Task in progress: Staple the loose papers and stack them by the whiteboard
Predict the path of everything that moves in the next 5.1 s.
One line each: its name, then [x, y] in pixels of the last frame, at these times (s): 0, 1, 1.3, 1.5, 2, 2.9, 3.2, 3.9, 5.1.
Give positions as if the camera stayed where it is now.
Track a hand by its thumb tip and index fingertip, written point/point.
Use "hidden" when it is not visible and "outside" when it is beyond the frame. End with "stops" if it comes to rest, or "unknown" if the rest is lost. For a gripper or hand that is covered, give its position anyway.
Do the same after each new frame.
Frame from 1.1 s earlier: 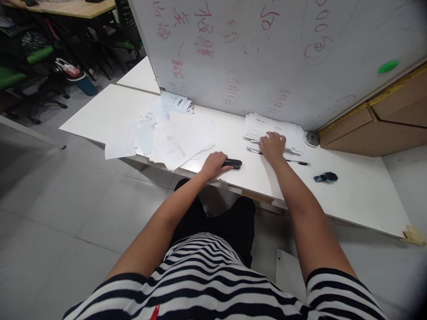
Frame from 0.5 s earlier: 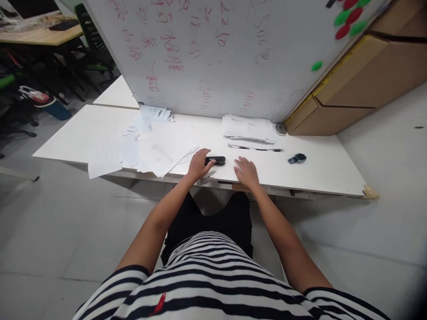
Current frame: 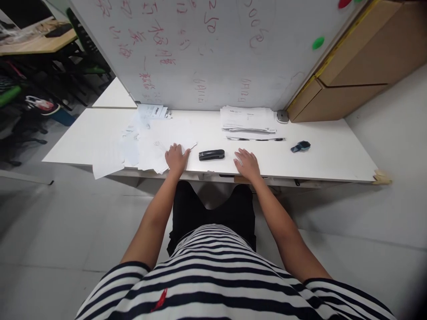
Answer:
white printed paper sheets: [172, 140] [175, 139] [175, 138] [175, 137] [191, 147] [231, 167] [232, 169] [230, 166] [217, 161]
left hand: [188, 150]/[182, 146] [187, 150]/[184, 150] [188, 150]/[184, 151] [185, 150]/[184, 150] [186, 161]/[185, 167] [197, 171]/[197, 168] [197, 170]/[197, 170] [200, 169]/[202, 168] [206, 164]/[206, 161]
right hand: [235, 160]/[235, 153] [236, 160]/[235, 153] [235, 160]/[235, 153] [236, 160]/[234, 153] [241, 167]/[238, 161] [245, 183]/[243, 184] [245, 182]/[244, 181] [244, 177]/[243, 174] [233, 166]/[231, 164]

